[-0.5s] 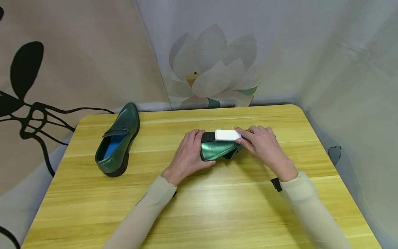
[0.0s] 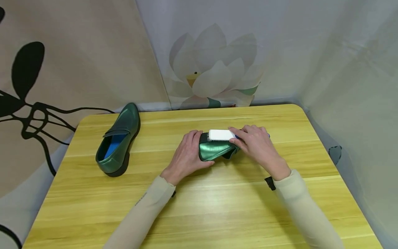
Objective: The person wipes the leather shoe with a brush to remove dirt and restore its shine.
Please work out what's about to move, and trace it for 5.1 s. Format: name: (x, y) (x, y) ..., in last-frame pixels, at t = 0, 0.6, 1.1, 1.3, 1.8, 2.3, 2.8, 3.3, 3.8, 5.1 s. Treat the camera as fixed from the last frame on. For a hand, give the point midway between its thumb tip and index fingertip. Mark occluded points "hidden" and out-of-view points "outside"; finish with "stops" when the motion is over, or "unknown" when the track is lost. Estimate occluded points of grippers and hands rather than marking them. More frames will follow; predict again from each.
green leather loafer: (227, 147) (226, 149) (223, 146) (224, 145) (229, 140) (229, 139) (227, 143) stops
white shoe brush with blue handle: (225, 135) (225, 138) (233, 134) (232, 135) (218, 147) (224, 145) (233, 139) (226, 141) (231, 139) (244, 132)
left hand: (204, 147) (202, 148) (194, 150) (197, 148) (201, 145) stops
right hand: (225, 136) (226, 138) (234, 136) (232, 138) (220, 149) (226, 147) (233, 142) (227, 143) (232, 140) (244, 133)

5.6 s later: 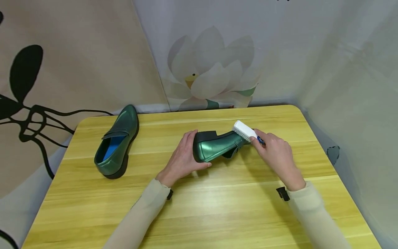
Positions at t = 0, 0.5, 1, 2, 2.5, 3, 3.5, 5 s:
white shoe brush with blue handle: (248, 133) (252, 132) (274, 135) (241, 138) (228, 143) (235, 135) (252, 128) (267, 124)
right hand: (248, 135) (252, 134) (274, 136) (243, 141) (230, 146) (236, 139) (252, 129) (268, 126)

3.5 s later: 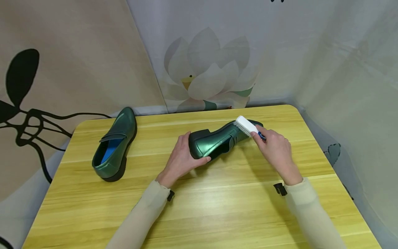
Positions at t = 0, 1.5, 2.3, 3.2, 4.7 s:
green leather loafer: (222, 139) (221, 139) (220, 135) (211, 132) (214, 129)
white shoe brush with blue handle: (249, 128) (264, 124) (274, 122) (265, 123) (258, 127)
left hand: (196, 144) (194, 146) (194, 141) (188, 135) (208, 128)
right hand: (249, 130) (266, 126) (274, 125) (266, 125) (259, 129)

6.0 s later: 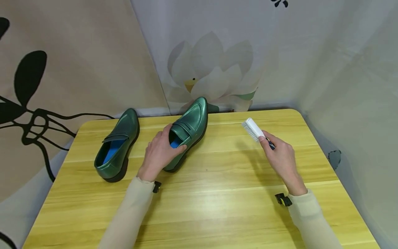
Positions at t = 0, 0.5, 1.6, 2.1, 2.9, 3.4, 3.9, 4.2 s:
green leather loafer: (186, 133) (157, 136) (151, 141) stops
green leather loafer: (118, 145) (118, 145) (118, 145) (118, 145) (119, 144) (108, 118) (124, 104) (142, 105)
left hand: (175, 135) (148, 136) (143, 129) (117, 136) (112, 143) (98, 122) (117, 108) (135, 109)

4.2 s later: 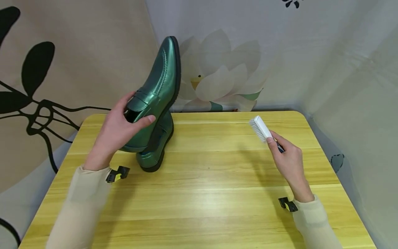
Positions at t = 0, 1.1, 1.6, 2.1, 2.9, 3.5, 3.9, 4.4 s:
green leather loafer: (152, 97) (218, 139) (222, 146) (223, 146) (219, 144) (225, 146) (230, 150) (229, 149)
white shoe brush with blue handle: (264, 131) (263, 136) (256, 138) (253, 139) (249, 137) (253, 136) (254, 137) (252, 136)
left hand: (141, 104) (212, 134) (215, 139) (216, 139) (196, 142) (204, 140) (208, 143) (212, 141)
right hand: (265, 135) (264, 140) (258, 142) (254, 143) (249, 140) (254, 139) (255, 140) (252, 138)

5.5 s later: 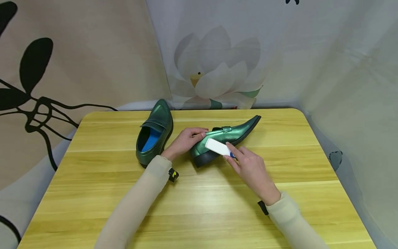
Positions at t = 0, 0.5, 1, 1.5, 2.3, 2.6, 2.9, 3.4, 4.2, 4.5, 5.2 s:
white shoe brush with blue handle: (221, 149) (233, 142) (212, 157) (212, 162) (223, 159) (246, 147) (230, 155) (248, 147) (224, 143) (213, 149) (214, 146)
right hand: (223, 151) (234, 146) (214, 156) (215, 161) (225, 161) (245, 150) (232, 158) (247, 150) (224, 146) (215, 151) (216, 148)

